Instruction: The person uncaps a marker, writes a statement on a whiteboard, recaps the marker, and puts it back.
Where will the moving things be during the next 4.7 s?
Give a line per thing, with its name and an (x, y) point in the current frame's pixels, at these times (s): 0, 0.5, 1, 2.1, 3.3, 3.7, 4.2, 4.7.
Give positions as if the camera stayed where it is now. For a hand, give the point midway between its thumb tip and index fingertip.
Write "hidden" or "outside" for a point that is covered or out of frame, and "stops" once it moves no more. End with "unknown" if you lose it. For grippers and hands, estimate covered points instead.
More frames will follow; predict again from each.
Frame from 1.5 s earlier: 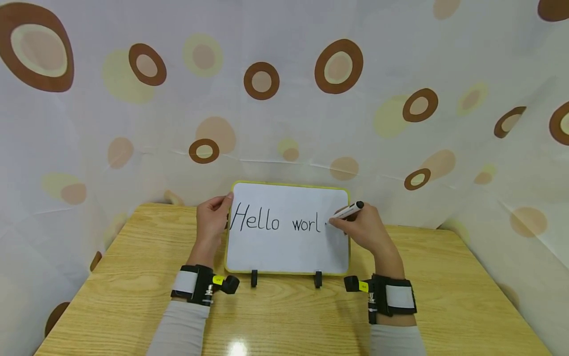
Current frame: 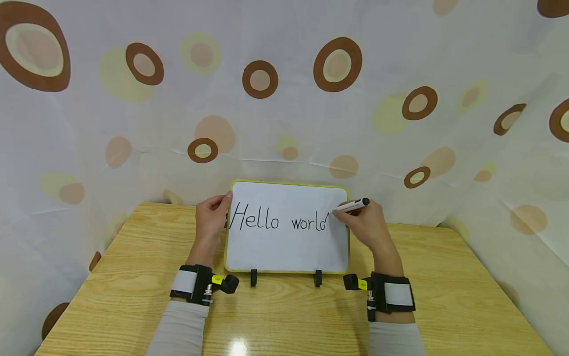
right hand: (341, 212) (340, 213) (338, 218) (347, 212) (347, 214) (347, 221) stops

